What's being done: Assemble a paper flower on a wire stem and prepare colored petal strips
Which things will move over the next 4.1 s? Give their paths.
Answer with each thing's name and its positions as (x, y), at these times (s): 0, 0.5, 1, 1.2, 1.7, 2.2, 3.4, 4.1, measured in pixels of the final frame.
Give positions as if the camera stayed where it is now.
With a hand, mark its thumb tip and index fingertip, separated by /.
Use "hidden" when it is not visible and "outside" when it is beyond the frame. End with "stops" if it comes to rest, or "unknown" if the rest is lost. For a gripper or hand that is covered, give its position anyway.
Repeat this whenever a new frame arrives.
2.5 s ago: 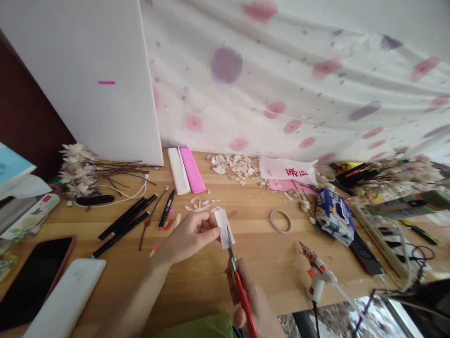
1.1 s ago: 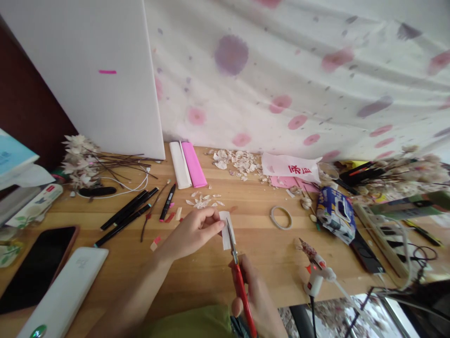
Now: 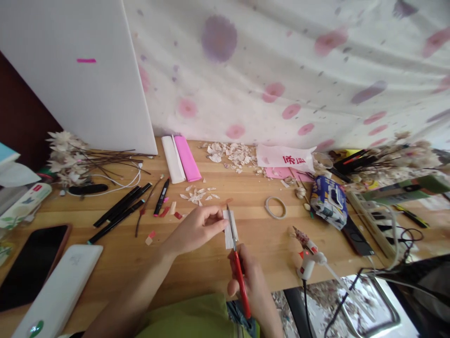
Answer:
red and yellow scissors: (237, 258) (265, 255) (263, 243) stops
white paper strip: (227, 229) (214, 228) (217, 239) stops
white paper strip: hidden (225, 255) (225, 255) (225, 255) (231, 260) hidden (216, 281) hidden
left hand: (231, 221)/(223, 230) (215, 223)/(212, 232) (213, 241)/(214, 239) (213, 244)/(214, 245) (223, 259)/(223, 267) (266, 269)/(267, 276) (232, 303)/(218, 283) (215, 265)/(203, 261)
right hand: (219, 267)/(232, 266) (256, 260)/(262, 261) (264, 248)/(265, 239) (265, 246)/(263, 236) (266, 244)/(264, 236) (270, 266)/(258, 249) (229, 297)/(226, 287) (216, 269)/(211, 265)

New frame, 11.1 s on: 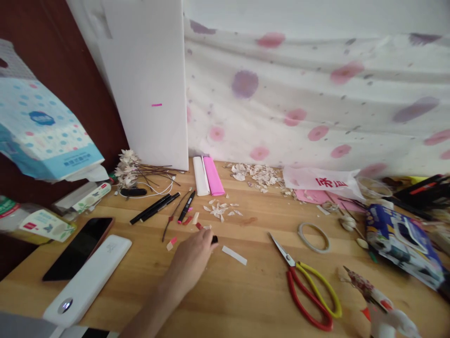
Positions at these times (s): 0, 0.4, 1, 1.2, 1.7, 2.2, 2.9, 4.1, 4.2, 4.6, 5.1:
white paper strip: (235, 255) (235, 255) (245, 235) (244, 234) (239, 228) stops
black marker with teal end: hidden (378, 328) (289, 239) (284, 235) (270, 230) (265, 231) (265, 230) (267, 231) (268, 230) (273, 231) (266, 230)
black marker cap: (214, 239) (189, 234) stops
left hand: (212, 242)/(211, 242) (215, 240)/(218, 244) (245, 246)/(248, 247) (244, 253)/(248, 243) (245, 255)/(244, 244) (245, 256)/(243, 249) stops

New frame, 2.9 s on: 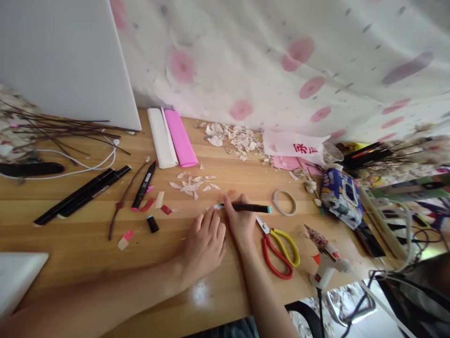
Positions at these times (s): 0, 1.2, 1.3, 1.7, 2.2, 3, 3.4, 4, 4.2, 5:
white paper strip: (215, 207) (216, 207) (217, 207) (218, 207) (216, 207) (219, 207) (219, 210) (221, 224) (218, 226) (216, 226)
black marker with teal end: (247, 207) (249, 208) (250, 207) (256, 207) (248, 207) (254, 207) (261, 211) (264, 233) (256, 232) (250, 231)
left hand: (224, 236)/(221, 226) (224, 236)/(220, 226) (224, 236)/(221, 225) (224, 236)/(220, 227) (223, 235)/(220, 226) (224, 236)/(221, 226) (222, 236)/(220, 230) (217, 247)/(219, 240) (218, 248)/(220, 242) (222, 247)/(221, 240)
right hand: (227, 196)/(235, 211) (228, 195)/(236, 209) (229, 195)/(237, 209) (232, 193)/(239, 208) (227, 196)/(235, 209) (229, 195)/(237, 209) (240, 194)/(245, 208) (241, 211)/(239, 218) (234, 213)/(240, 228) (233, 216)/(239, 231)

